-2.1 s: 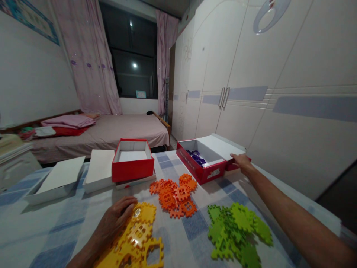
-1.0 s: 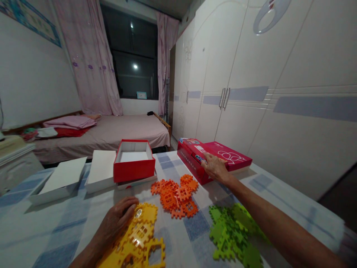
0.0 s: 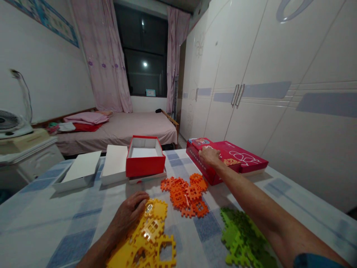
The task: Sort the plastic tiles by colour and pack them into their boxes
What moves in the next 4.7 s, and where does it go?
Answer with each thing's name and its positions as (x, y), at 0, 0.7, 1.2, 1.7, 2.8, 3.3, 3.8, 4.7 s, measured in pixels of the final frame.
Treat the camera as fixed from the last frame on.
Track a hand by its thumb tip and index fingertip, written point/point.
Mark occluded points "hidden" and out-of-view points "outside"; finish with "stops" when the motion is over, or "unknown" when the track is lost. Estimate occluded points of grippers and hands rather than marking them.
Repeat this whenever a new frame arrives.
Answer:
red box with white interior: (146, 156) (146, 156) (146, 156) (146, 156) (178, 122) outside (339, 232) (301, 206)
right hand: (199, 150)/(202, 150) (185, 173)/(183, 168) (174, 187)/(174, 175) (164, 183)/(162, 178) (199, 156)/(210, 152) outside outside (343, 246)/(346, 253)

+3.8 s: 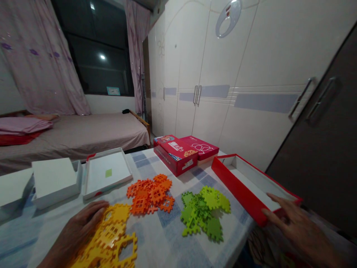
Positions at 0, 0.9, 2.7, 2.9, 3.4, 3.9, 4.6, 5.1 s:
red box with white interior: (252, 186) (236, 176) (234, 171) (234, 170) (235, 167) (234, 170) stops
bunch of lime green tiles: (215, 199) (215, 199) (215, 199) (215, 199) (215, 199) (215, 199) (210, 198) (207, 197)
right hand: (273, 214)/(269, 203) (253, 194)/(256, 198) (252, 180)/(252, 174) (238, 181)/(238, 173) (222, 169)/(222, 158) (167, 156)/(166, 148) (170, 152)/(171, 143) (206, 221)/(205, 191)

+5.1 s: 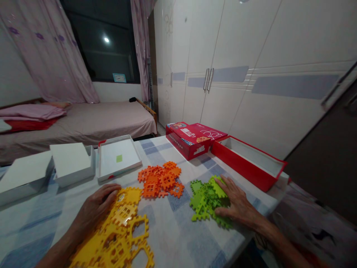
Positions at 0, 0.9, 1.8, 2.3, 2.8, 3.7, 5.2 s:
bunch of lime green tiles: (219, 188) (205, 183) (237, 151) (242, 152) stops
bunch of mixed green tiles: (202, 197) (202, 197) (202, 197) (191, 189) (209, 165) (251, 161) (251, 161)
small bunch of green tiles: hidden hidden (214, 206) (214, 206) (214, 206) (214, 205) (211, 186)
right hand: (215, 210)/(215, 181) (212, 183)/(208, 171) (235, 139)/(245, 135) (185, 194)/(188, 173) (204, 167)/(209, 156) (220, 240)/(208, 191) (215, 186)/(214, 175)

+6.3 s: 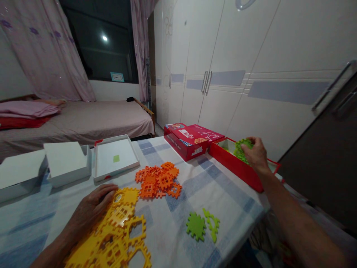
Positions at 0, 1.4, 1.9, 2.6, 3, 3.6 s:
right hand: (240, 146)/(244, 140) (197, 238)/(187, 210) unknown

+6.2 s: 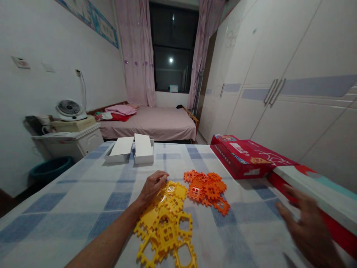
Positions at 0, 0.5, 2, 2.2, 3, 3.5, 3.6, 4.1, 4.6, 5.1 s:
small white box: (144, 155) (144, 153) (229, 243) (250, 221) (294, 212) stops
white cardboard sheet: (143, 145) (143, 144) (205, 215) (184, 176) (142, 181) stops
bunch of orange tiles: (213, 188) (213, 188) (213, 188) (213, 188) (213, 188) (213, 188) (213, 188) (215, 186) (220, 185) (279, 180)
left hand: (167, 176)/(170, 178) (143, 154)/(142, 149) (200, 186)/(197, 178) (175, 167)/(175, 163) (142, 171)/(143, 161) (142, 170)/(144, 162) (142, 171)/(144, 163) stops
right hand: (281, 201)/(284, 182) (218, 192)/(217, 179) (236, 238)/(225, 207) (279, 221)/(264, 206) (295, 229)/(286, 226) (240, 203)/(241, 187) (219, 196)/(222, 178) (211, 189)/(213, 176) (218, 187)/(216, 179) (271, 177)/(273, 173)

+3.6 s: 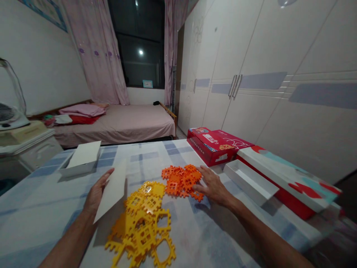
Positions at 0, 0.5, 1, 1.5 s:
bunch of orange tiles: (190, 179) (190, 177) (194, 175) (238, 161)
right hand: (194, 185)/(197, 168) (188, 180)/(189, 167) (193, 177)/(191, 170) (233, 159)/(235, 155)

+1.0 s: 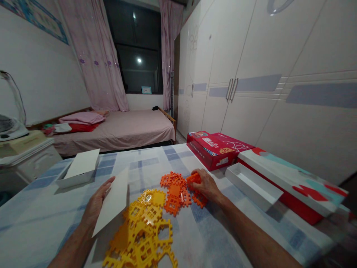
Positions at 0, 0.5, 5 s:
bunch of orange tiles: (195, 181) (240, 165) (252, 183)
right hand: (194, 183)/(192, 176) (234, 163)/(236, 159) (200, 203)/(199, 190)

